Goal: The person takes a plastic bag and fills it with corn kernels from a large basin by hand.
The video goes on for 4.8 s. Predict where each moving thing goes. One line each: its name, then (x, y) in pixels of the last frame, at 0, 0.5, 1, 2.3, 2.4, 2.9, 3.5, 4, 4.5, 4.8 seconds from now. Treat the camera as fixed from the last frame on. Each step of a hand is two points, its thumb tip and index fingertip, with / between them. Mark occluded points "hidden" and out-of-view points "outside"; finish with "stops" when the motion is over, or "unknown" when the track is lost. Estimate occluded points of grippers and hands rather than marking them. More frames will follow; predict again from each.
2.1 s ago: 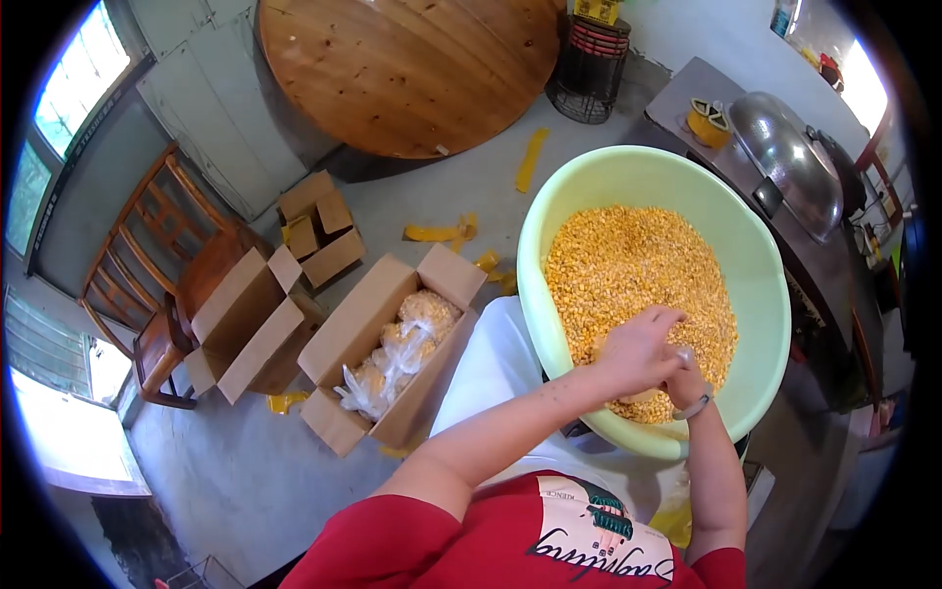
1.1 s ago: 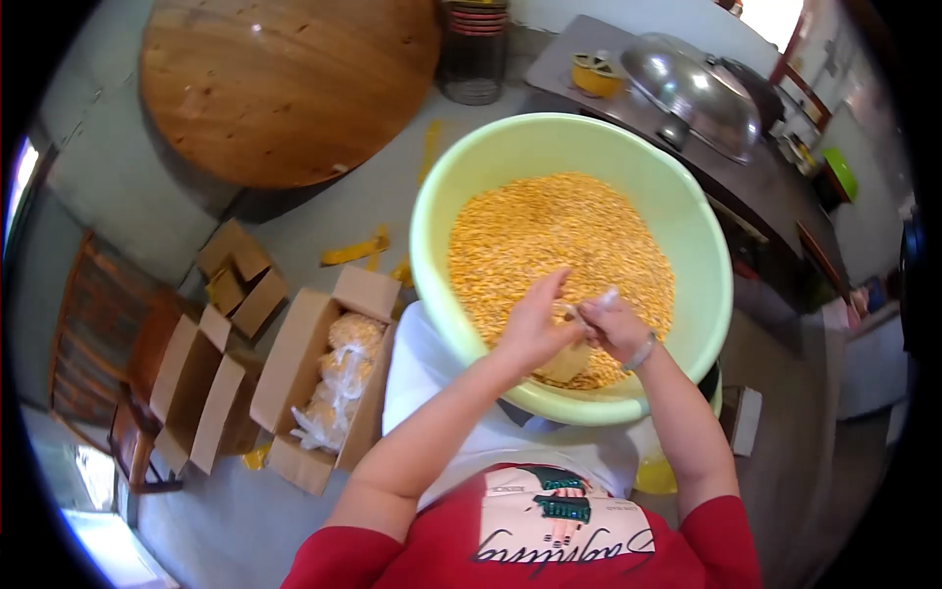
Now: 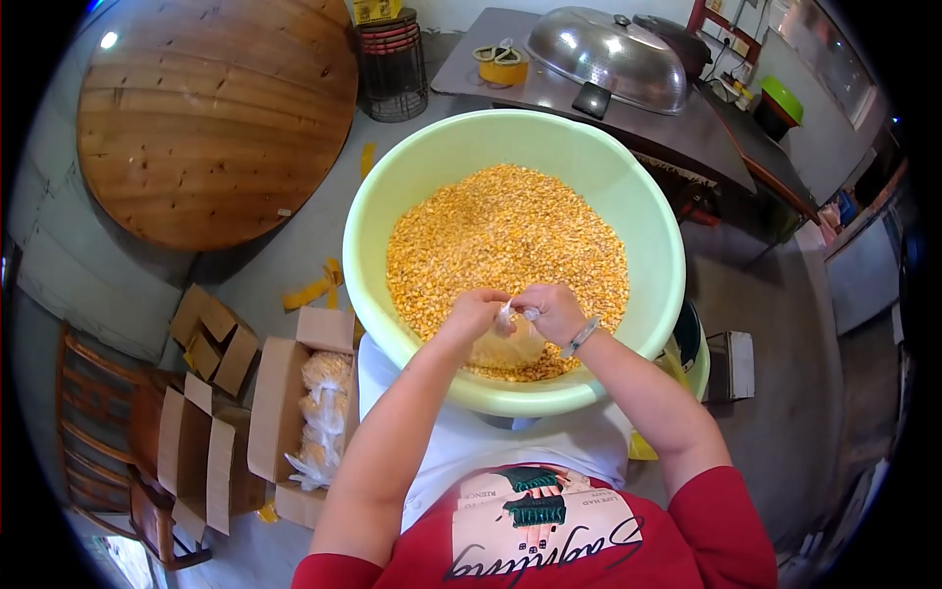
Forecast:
knotted clear bag of corn kernels: (506, 340) (507, 335) (500, 344) (508, 353) (506, 352) (514, 353) (356, 271) (293, 399) (320, 435) (321, 433)
left hand: (513, 311)/(513, 308) (488, 304)/(482, 305) (456, 318)/(454, 318) (505, 332)/(501, 327) (501, 331)/(499, 325) (514, 341)/(512, 332) (331, 236)/(331, 236) (267, 390)/(266, 390) (309, 437)/(310, 439) (322, 445)/(313, 443)
right hand: (523, 310)/(512, 308) (525, 288)/(520, 298) (545, 321)/(546, 324) (516, 317)/(511, 309) (517, 317)/(509, 301) (533, 339)/(522, 329) (530, 314)/(520, 293) (525, 318)/(514, 300) (526, 322)/(516, 306) (527, 324)/(516, 308)

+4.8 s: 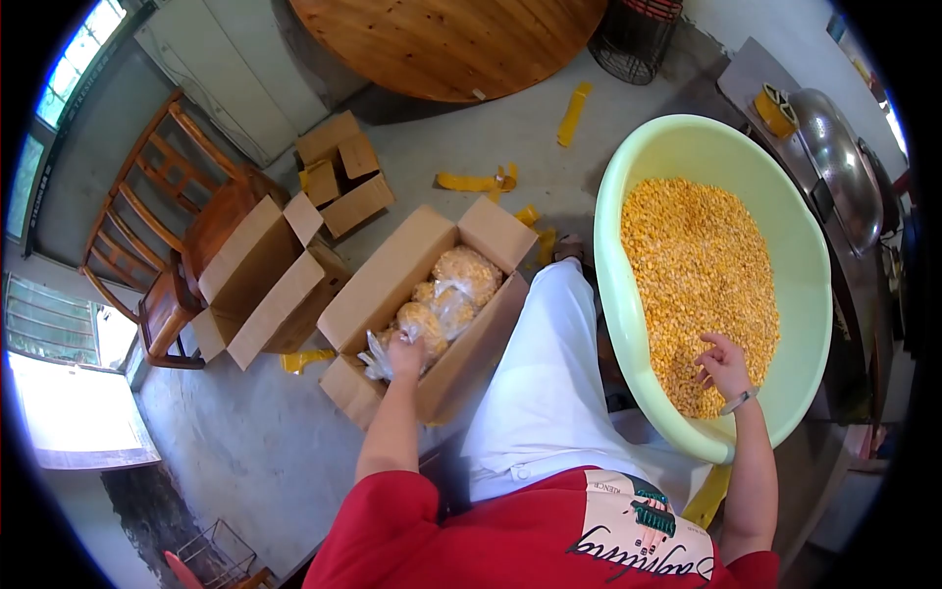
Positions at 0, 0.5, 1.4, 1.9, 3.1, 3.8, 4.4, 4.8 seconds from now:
left hand: (416, 342)/(406, 334) (439, 351)/(440, 343) (455, 337)/(450, 344) (474, 316)/(460, 293) (483, 282)/(469, 264) (412, 358)/(390, 345) (425, 363)/(416, 355) (528, 296)/(523, 276)
right hand: (705, 360)/(703, 339) (699, 364)/(695, 349) (695, 369)/(689, 358) (694, 371)/(688, 361) (693, 373)/(686, 364) (696, 370)/(691, 358) (694, 373)/(686, 361) (709, 374)/(702, 358)

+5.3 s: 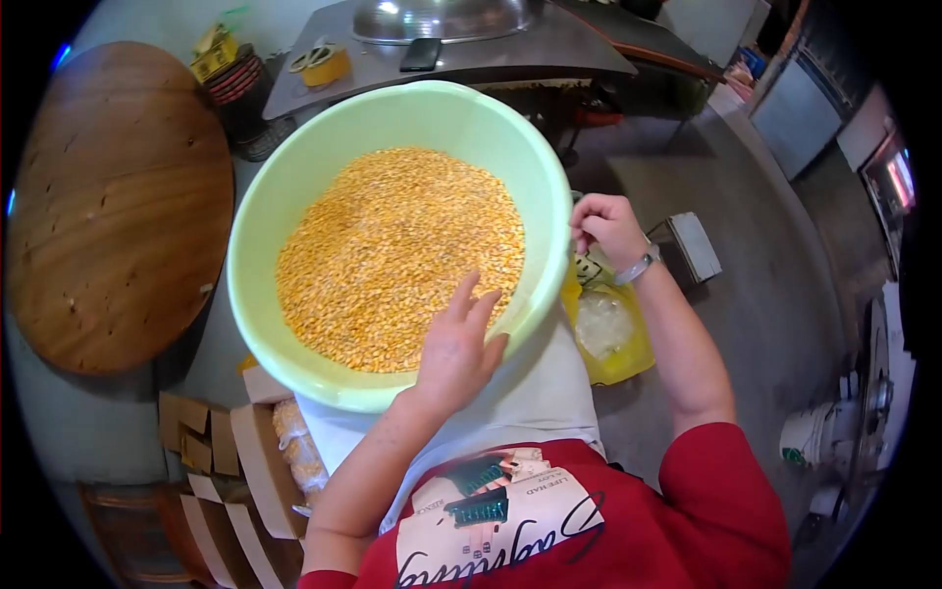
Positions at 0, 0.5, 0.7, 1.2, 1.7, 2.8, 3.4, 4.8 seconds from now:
clear plastic bag: hidden hidden hidden (601, 324) (605, 318) (565, 190) (341, 259) (369, 304)
left hand: (500, 338)/(495, 297) (525, 344)/(511, 299) (527, 341)/(513, 301) (528, 344)/(515, 305) (523, 345)/(511, 312) (517, 341)/(471, 263) (274, 259)/(280, 271) (334, 295)/(335, 294)
right hand: (582, 225)/(574, 226) (607, 350)/(597, 341) (599, 347)/(589, 337) (602, 335)/(603, 329) (618, 336)/(615, 337) (613, 175)/(614, 185) (418, 238)/(410, 247) (347, 260)/(343, 257)

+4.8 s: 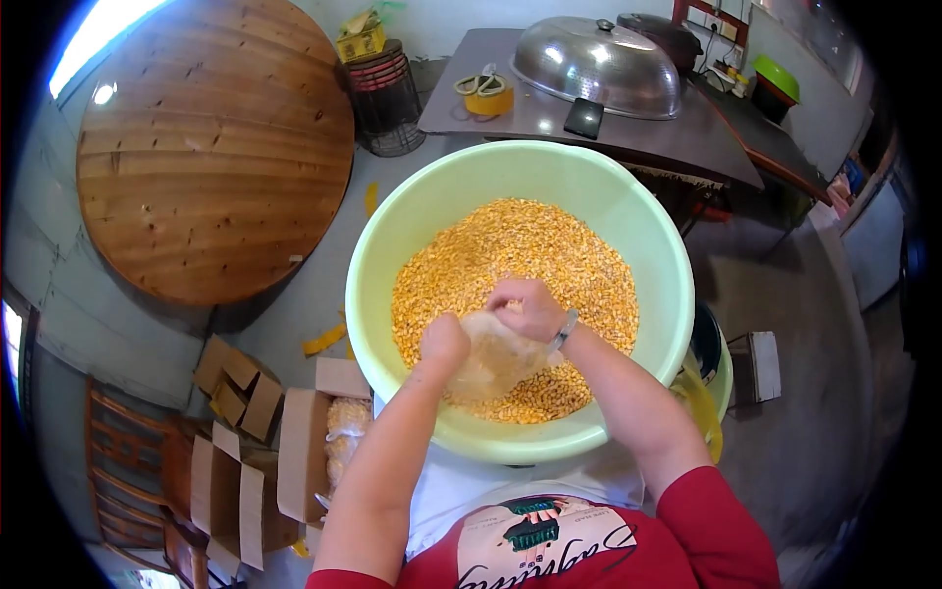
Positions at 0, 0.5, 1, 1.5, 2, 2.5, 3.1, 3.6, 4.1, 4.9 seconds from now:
clear plastic bag: (493, 355) (498, 345) (502, 328) (494, 330) (504, 343) (516, 341) (517, 339) (516, 342) (509, 343) (521, 336)
left hand: (456, 332)/(455, 329) (459, 333)/(450, 329) (453, 340)/(450, 335) (465, 329)/(457, 325) (462, 348)/(454, 341) (471, 339)/(461, 342) (488, 347)/(470, 344) (469, 345)/(471, 344) stops
right hand: (495, 313)/(490, 308) (504, 346)/(483, 341) (505, 340)/(478, 319) (508, 342)/(473, 317) (511, 332)/(482, 310) (548, 280)/(541, 268) (568, 306)/(580, 307) (557, 268)/(566, 286) (513, 319)/(520, 331) (578, 302)/(590, 291)

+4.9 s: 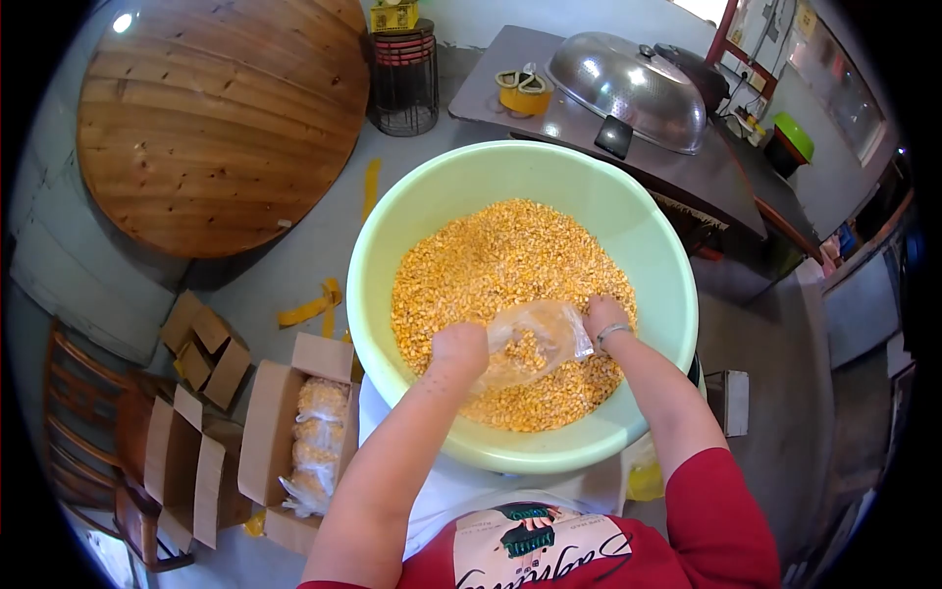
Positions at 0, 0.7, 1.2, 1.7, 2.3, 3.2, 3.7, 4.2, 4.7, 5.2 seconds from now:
clear plastic bag: (530, 343) (531, 342) (534, 341) (510, 361) (528, 338) (528, 341) (521, 344) stops
right hand: (583, 317)/(595, 307) (590, 288)/(591, 303) (491, 329)/(496, 341) (501, 336)/(493, 330) (587, 288)/(583, 282) (577, 291)/(581, 303) (502, 321)/(509, 331) (527, 320)/(521, 329) (572, 337)/(572, 322) (541, 337)/(538, 329)

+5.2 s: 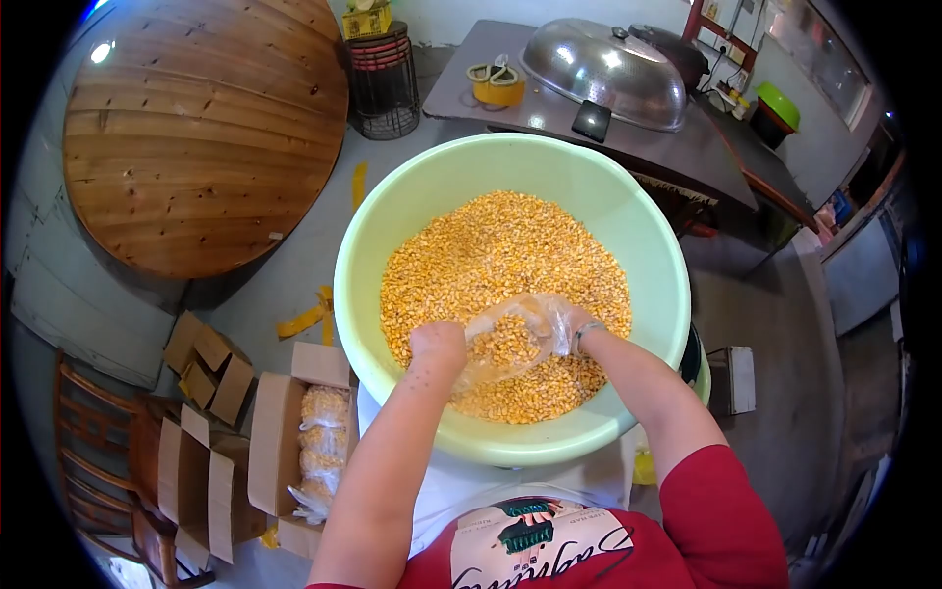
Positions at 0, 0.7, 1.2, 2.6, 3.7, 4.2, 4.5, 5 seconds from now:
right hand: (532, 328)/(529, 320) (477, 332)/(486, 337) (480, 324)/(477, 308) (549, 311)/(555, 312) (506, 310)/(507, 310) (570, 271)/(565, 261) (561, 320)/(565, 308) (552, 312)/(550, 320)

